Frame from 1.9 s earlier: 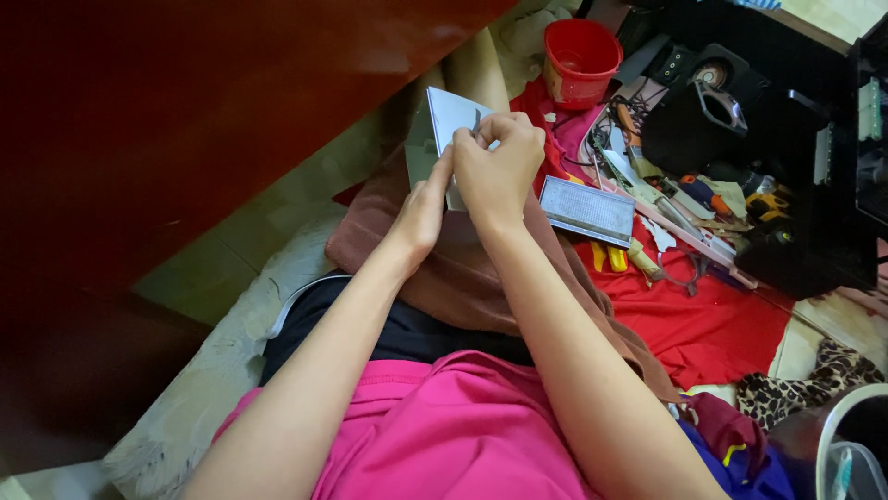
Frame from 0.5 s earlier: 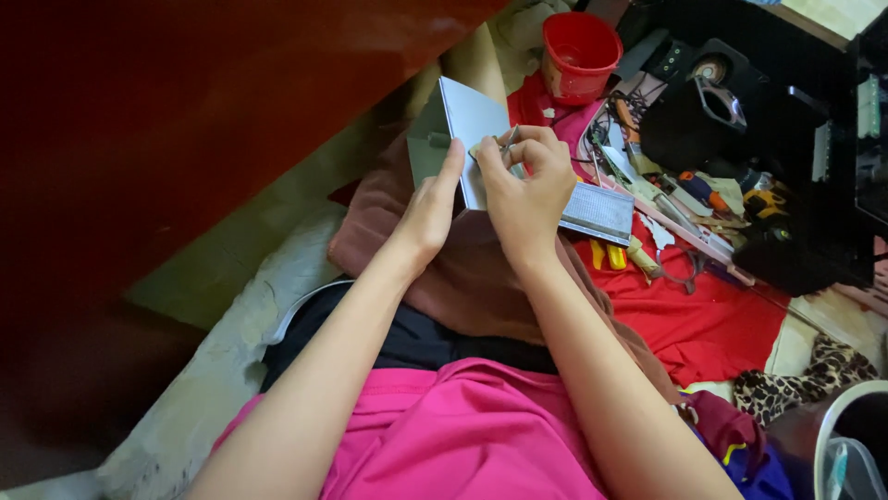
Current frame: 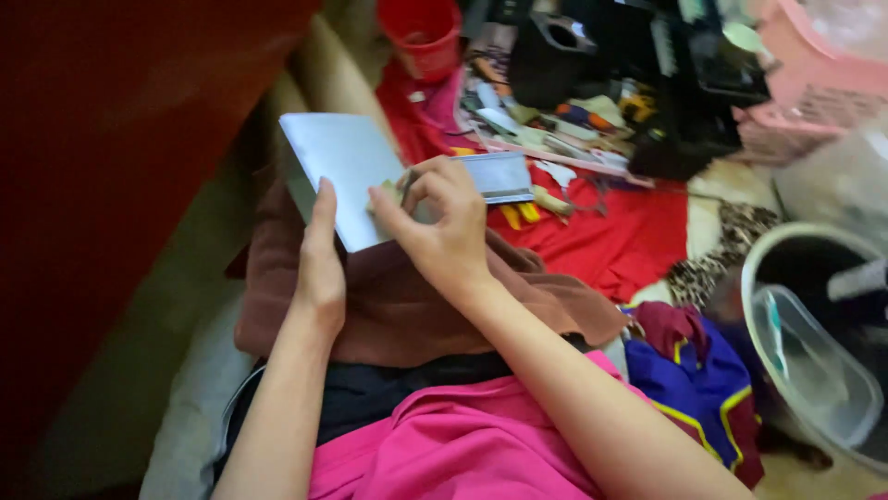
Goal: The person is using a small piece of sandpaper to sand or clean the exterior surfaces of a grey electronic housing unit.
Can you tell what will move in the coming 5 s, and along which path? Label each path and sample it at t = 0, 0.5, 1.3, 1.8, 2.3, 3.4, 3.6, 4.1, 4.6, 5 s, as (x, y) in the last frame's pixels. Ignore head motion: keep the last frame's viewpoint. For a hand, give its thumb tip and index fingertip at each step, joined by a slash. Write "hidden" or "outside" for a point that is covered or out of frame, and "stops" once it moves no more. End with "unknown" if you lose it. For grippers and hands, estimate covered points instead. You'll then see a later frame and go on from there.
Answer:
grey electronic housing: (344, 178) (370, 176) (366, 180) (373, 194) hidden (370, 191) stops
small piece of sandpaper: (394, 189) (400, 195) (388, 198) (458, 180) (421, 218) (418, 210) (397, 226) (392, 228) (392, 226) (404, 215)
left hand: (338, 169)/(362, 177) (357, 163)/(356, 163) (344, 183)/(358, 185) (339, 181)/(350, 184) unknown
right hand: (374, 192)/(411, 218) (376, 201)/(412, 221) (364, 209)/(402, 221) (424, 191)/(457, 212) (422, 221)/(451, 234) (398, 224)/(440, 200) (375, 240)/(401, 198) (369, 247)/(398, 216) (370, 241)/(390, 212) (380, 232)/(409, 221)

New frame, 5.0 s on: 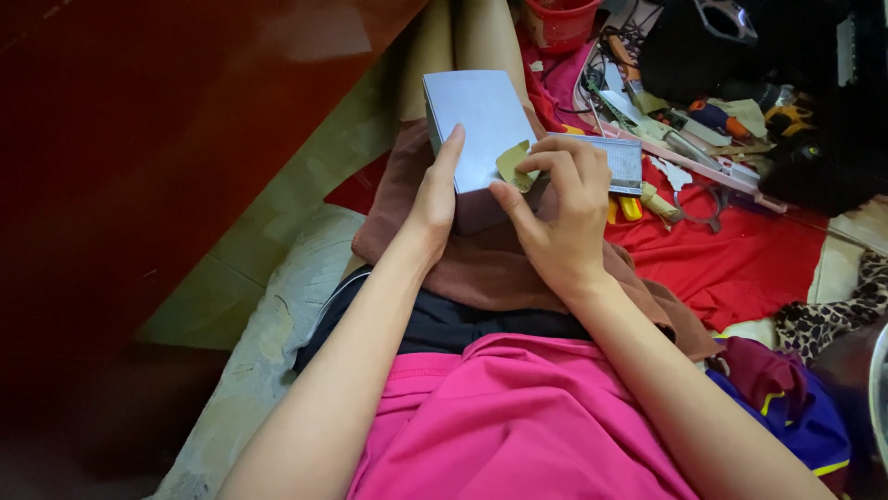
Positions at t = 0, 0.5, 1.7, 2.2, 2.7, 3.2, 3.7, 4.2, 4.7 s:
grey electronic housing: (480, 140) (481, 140) (471, 139) (476, 139) (463, 136) (450, 131) (452, 129) (439, 120) (438, 127)
small piece of sandpaper: (516, 165) (506, 165) (508, 168) (515, 169) (505, 178) (484, 176) (472, 180) (449, 187) (448, 186)
left hand: (462, 123)/(455, 137) (463, 120)/(453, 130) (447, 119)/(442, 129) (453, 121)/(444, 130) (436, 114)/(431, 122) (426, 113)/(424, 124) (459, 106)/(447, 133) (407, 118)/(428, 127) (401, 128)/(424, 131)
right hand: (488, 179)/(520, 172) (492, 177)/(509, 179) (492, 180)/(504, 185) (500, 176)/(513, 180) (486, 183)/(509, 173) (465, 191)/(491, 188) (451, 197)/(481, 190) (441, 208)/(459, 202) (437, 212)/(450, 204)

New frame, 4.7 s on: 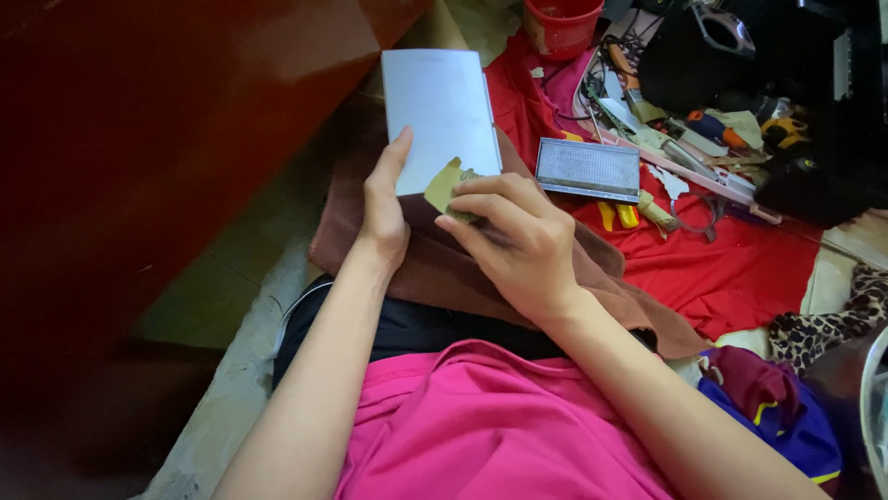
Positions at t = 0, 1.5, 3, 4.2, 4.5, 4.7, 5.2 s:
grey electronic housing: (441, 128) (472, 97) (460, 110) stops
small piece of sandpaper: (450, 187) (456, 133) (459, 162) (460, 169) (467, 181) (469, 176) (473, 182)
left hand: (405, 128)/(428, 131) (449, 142)/(454, 169) (438, 132)/(454, 185) (409, 122)/(446, 190) (408, 124)/(445, 188) (410, 126)/(447, 186) (414, 127)/(444, 190)
right hand: (438, 213)/(451, 206) (462, 156)/(467, 155) (458, 163)/(482, 172) (446, 160)/(466, 178) (442, 170)/(468, 192) (458, 160)/(483, 189) (466, 164)/(478, 196)

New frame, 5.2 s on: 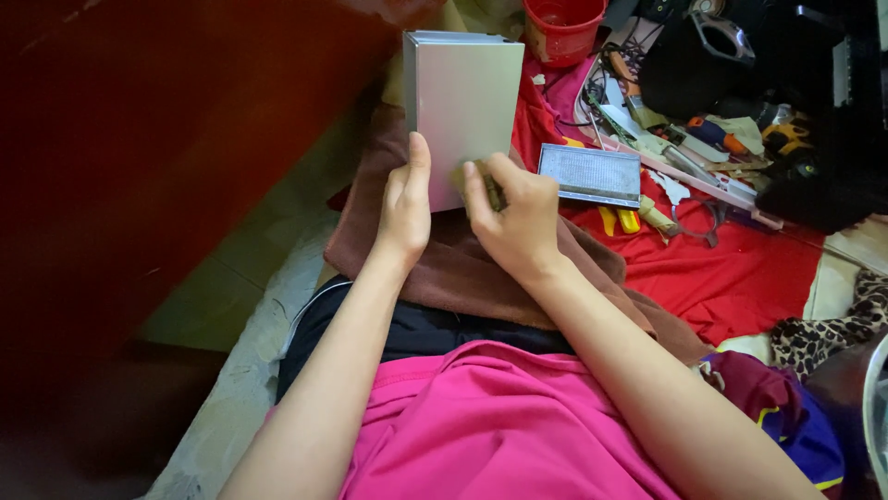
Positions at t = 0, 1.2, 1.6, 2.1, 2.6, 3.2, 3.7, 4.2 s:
small piece of sandpaper: (475, 183) (496, 173) (476, 185) (463, 176) (462, 185) (475, 181) stops
right hand: (467, 166)/(480, 197) (489, 159)/(501, 189) (468, 170)/(481, 196) (450, 177)/(464, 152) (452, 180)/(464, 160) (465, 168)/(475, 152) (466, 168)/(476, 154) (471, 161)/(481, 148)

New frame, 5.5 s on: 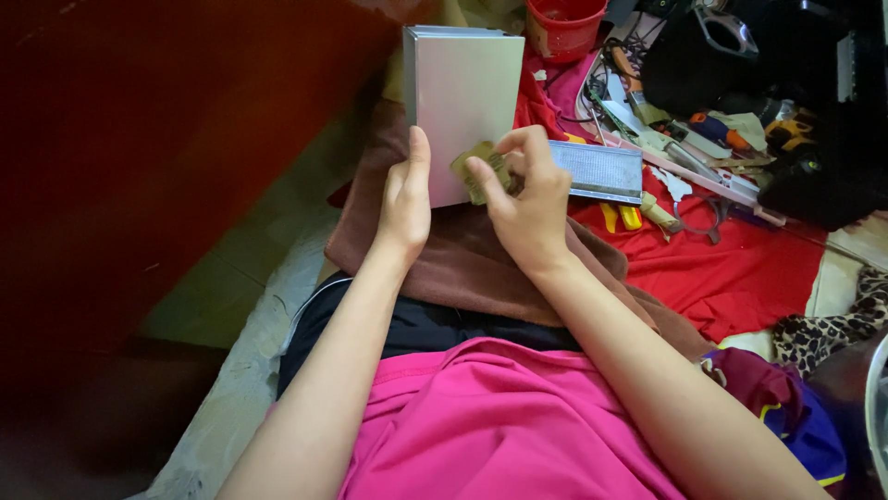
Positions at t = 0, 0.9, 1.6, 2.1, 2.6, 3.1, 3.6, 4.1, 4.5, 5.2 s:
grey electronic housing: (463, 112) (464, 111) (462, 113) (463, 115) (463, 110) (461, 114) (458, 115) (463, 121) (484, 120) (464, 128)
small piece of sandpaper: (479, 169) (481, 169) (476, 180) (481, 182) (456, 205) (471, 179) (468, 178) (486, 155) (470, 176) (470, 174)
left hand: (414, 126)/(455, 186) (415, 129)/(463, 175) (416, 129)/(460, 179) (419, 128)/(450, 191) (426, 123)/(463, 174) (437, 107)/(467, 135) (422, 102)/(418, 97) (418, 107)/(434, 104) (431, 123)/(456, 202) (417, 97)/(455, 148)
right hand: (470, 163)/(498, 155) (487, 147)/(508, 147) (476, 160)/(498, 156) (484, 160)/(508, 163) (452, 202)/(482, 206) (462, 170)/(490, 170) (462, 169)/(482, 174) (489, 147)/(517, 180) (463, 166)/(504, 179) (474, 163)/(491, 181)

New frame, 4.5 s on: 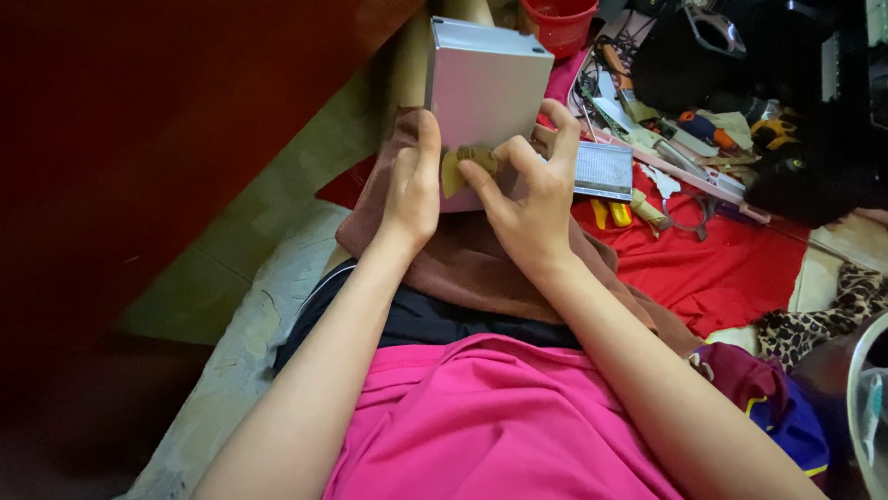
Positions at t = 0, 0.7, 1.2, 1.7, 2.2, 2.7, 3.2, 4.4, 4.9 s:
grey electronic housing: (481, 111) (462, 119) (465, 119) (467, 120) (467, 117) (466, 124) (478, 129) (477, 126) (463, 125)
small piece of sandpaper: (466, 168) (466, 166) (478, 164) (479, 166) (500, 143) (479, 164) (485, 162) (488, 166) (450, 150)
left hand: (428, 113)/(452, 194) (416, 85)/(451, 140) (412, 89)/(445, 122) (413, 96)/(449, 123) (418, 93)/(442, 135) (422, 87)/(438, 126) (436, 102)/(455, 144) (416, 104)/(462, 141) (407, 123)/(442, 129)
right hand: (460, 158)/(501, 171) (470, 155)/(487, 174) (480, 153)/(498, 180) (478, 158)/(500, 188) (508, 138)/(512, 169) (474, 158)/(496, 180) (478, 155)/(506, 193) (487, 148)/(505, 191) (445, 128)/(468, 120)

